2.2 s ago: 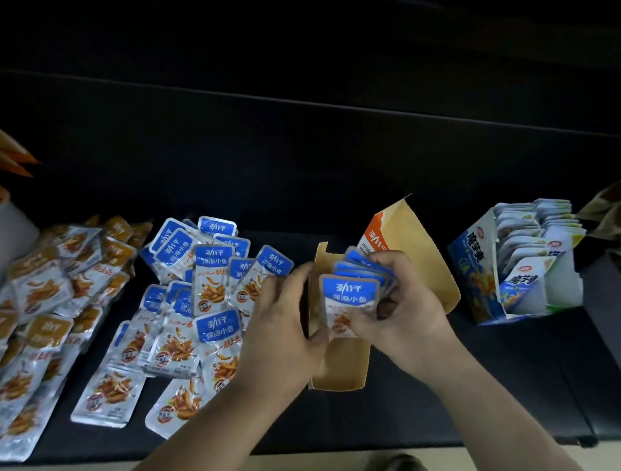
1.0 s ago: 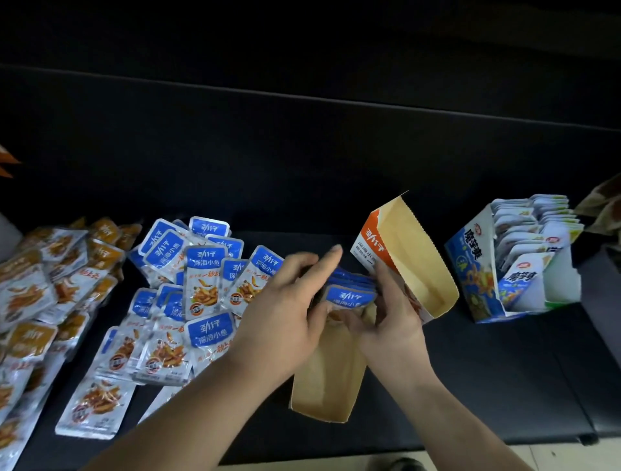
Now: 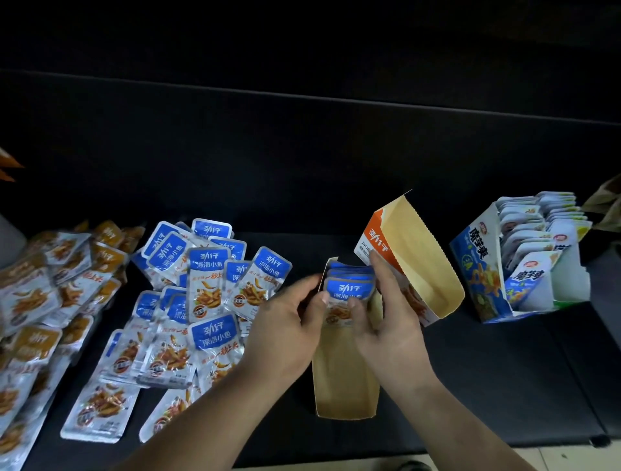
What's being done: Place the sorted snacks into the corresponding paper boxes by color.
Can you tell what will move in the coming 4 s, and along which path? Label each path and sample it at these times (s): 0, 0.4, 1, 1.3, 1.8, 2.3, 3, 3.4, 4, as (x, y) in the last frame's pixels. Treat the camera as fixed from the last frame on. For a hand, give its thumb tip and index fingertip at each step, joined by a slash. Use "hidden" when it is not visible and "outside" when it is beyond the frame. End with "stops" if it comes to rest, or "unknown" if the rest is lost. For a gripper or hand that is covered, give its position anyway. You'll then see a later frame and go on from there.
open cardboard snack box: (346, 342) (350, 342) (331, 339) stops
stack of blue snack packets: (148, 353) (148, 353) (148, 353) (148, 353) (164, 347) (182, 331) (187, 320) (216, 323) (226, 330)
left hand: (324, 291)/(326, 270) (329, 289)/(329, 268) (269, 320)/(268, 296) (191, 356)/(194, 329) (181, 379)/(141, 332) (172, 345)/(167, 332) (163, 352)/(157, 318) (189, 348)/(172, 288) (205, 348)/(194, 293)
right hand: (355, 301)/(376, 253) (354, 299)/(379, 242) (306, 292)/(302, 266) (230, 324)/(235, 292) (202, 361)/(224, 310) (229, 334)/(239, 334) (183, 280)/(207, 229) (187, 278)/(181, 257) (207, 282)/(197, 268)

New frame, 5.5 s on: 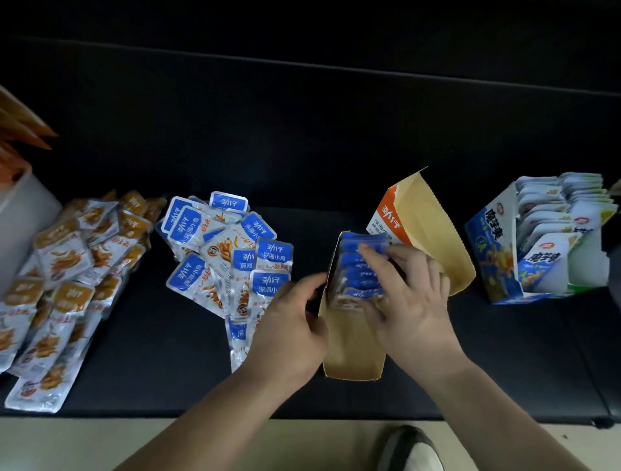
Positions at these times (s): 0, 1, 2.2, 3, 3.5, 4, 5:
stack of blue snack packets: (359, 280) (354, 299) (355, 292) (368, 289) stops
stack of blue snack packets: (260, 296) (260, 296) (260, 296) (218, 302) (211, 321) (221, 310) (209, 308)
left hand: (322, 316)/(330, 270) (321, 317)/(313, 279) (332, 326)/(320, 279) (218, 357)/(237, 316) (204, 362)/(169, 312) (200, 343)/(189, 298) (207, 327)/(179, 287)
right hand: (363, 306)/(369, 248) (353, 294)/(370, 233) (340, 310)/(376, 226) (229, 293)/(239, 252) (210, 314)/(224, 272) (228, 316)/(242, 249) (230, 311)/(239, 280)

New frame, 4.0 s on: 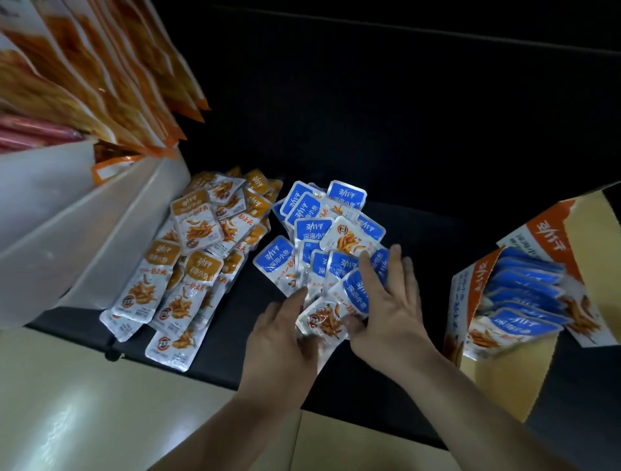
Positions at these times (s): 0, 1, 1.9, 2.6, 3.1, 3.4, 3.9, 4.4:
stack of blue snack packets: (338, 306) (325, 301) (330, 309) (351, 302) (342, 290) (355, 265) (353, 289) (418, 277)
left hand: (315, 335)/(309, 287) (324, 320)/(300, 274) (317, 325)/(296, 265) (347, 303)/(334, 275) (331, 306)/(339, 266) (338, 298)/(317, 230) (352, 313)/(338, 256) (406, 315)/(414, 256)
right hand: (344, 313)/(366, 246) (347, 308)/(355, 277) (349, 322)/(351, 257) (354, 315)/(376, 256) (352, 292)/(387, 239) (363, 302)/(389, 213) (360, 317)/(372, 239) (408, 297)/(483, 195)

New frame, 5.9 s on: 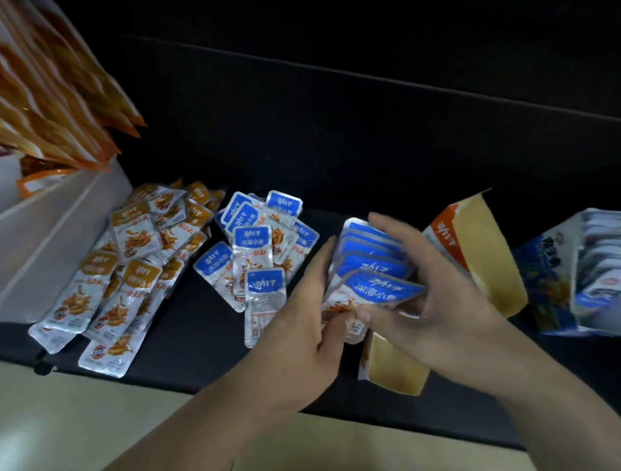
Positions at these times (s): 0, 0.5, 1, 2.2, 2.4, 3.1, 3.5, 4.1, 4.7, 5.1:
stack of blue snack packets: (369, 284) (433, 318) (417, 324) (413, 322) (412, 323) (416, 332) (404, 327) stops
stack of blue snack packets: (247, 262) (247, 262) (247, 262) (247, 262) (247, 262) (247, 262) (247, 262) (255, 260) (258, 304) (267, 311)
left hand: (348, 308)/(335, 233) (416, 344)/(416, 309) (407, 349)/(395, 315) (392, 338)/(386, 283) (394, 339)/(387, 282) (377, 341)/(362, 293) (262, 331)/(256, 288) (257, 312)/(245, 253) (239, 349)/(235, 316) (261, 363)/(233, 366)
right hand: (361, 311)/(371, 215) (432, 351)/(441, 283) (413, 356)/(425, 303) (402, 350)/(449, 282) (402, 353)/(453, 293) (426, 331)/(471, 269) (291, 320)/(284, 306) (229, 244)/(233, 209) (277, 269)/(267, 234) (326, 291)/(325, 267)

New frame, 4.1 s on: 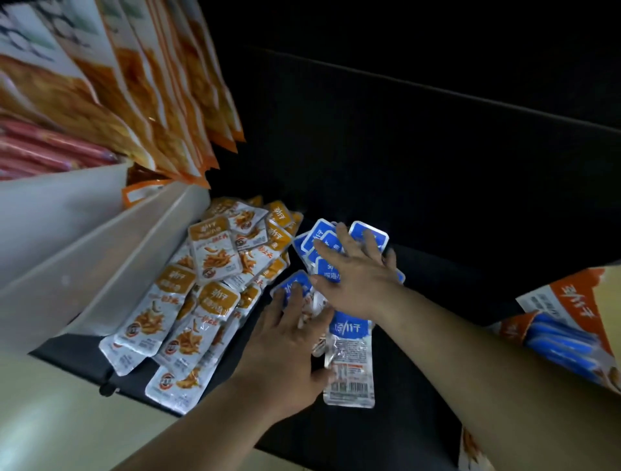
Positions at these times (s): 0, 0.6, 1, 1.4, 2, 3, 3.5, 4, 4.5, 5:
stack of blue snack packets: (335, 296) (341, 352) (352, 362) (354, 349) (345, 355) (359, 329) (362, 327) (374, 306) (372, 331) (359, 347)
left hand: (340, 362)/(332, 290) (324, 409)/(318, 364) (350, 432)/(322, 433) (369, 385)/(345, 378) (347, 388)/(313, 350) (375, 354)/(346, 315) (383, 351)/(361, 312) (372, 356)/(365, 318) (376, 370)/(361, 323) (329, 378)/(343, 322)
right hand: (312, 276)/(316, 236) (373, 317)/(366, 275) (431, 353)/(428, 322) (426, 391)/(427, 340) (367, 369)/(386, 320) (373, 343)/(384, 302) (378, 349)/(387, 303) (367, 361)/(429, 245) (372, 364)/(403, 269) (371, 352)/(406, 271)

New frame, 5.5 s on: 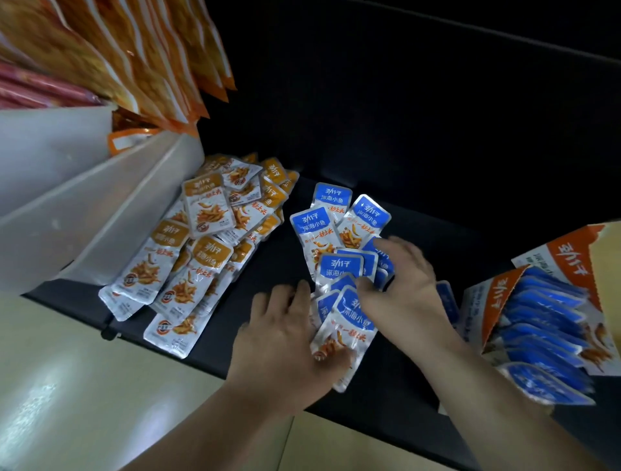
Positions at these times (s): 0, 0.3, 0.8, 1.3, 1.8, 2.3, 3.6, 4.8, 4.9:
stack of blue snack packets: (344, 311) (339, 309) (341, 316) (328, 315) (338, 304) (355, 309) (356, 297) (615, 405) outside
left hand: (356, 348)/(310, 274) (375, 361)/(320, 271) (342, 341)/(304, 274) (328, 342)/(296, 273) (370, 358)/(308, 277) (347, 336)/(328, 281) (372, 327)/(340, 265) (572, 438)/(591, 377) (588, 438)/(602, 384)
right hand: (361, 278)/(372, 235) (337, 287)/(354, 239) (344, 298)/(353, 262) (334, 300)/(346, 269) (341, 291)/(346, 261) (344, 306)/(352, 276) (360, 286)/(357, 251) outside outside

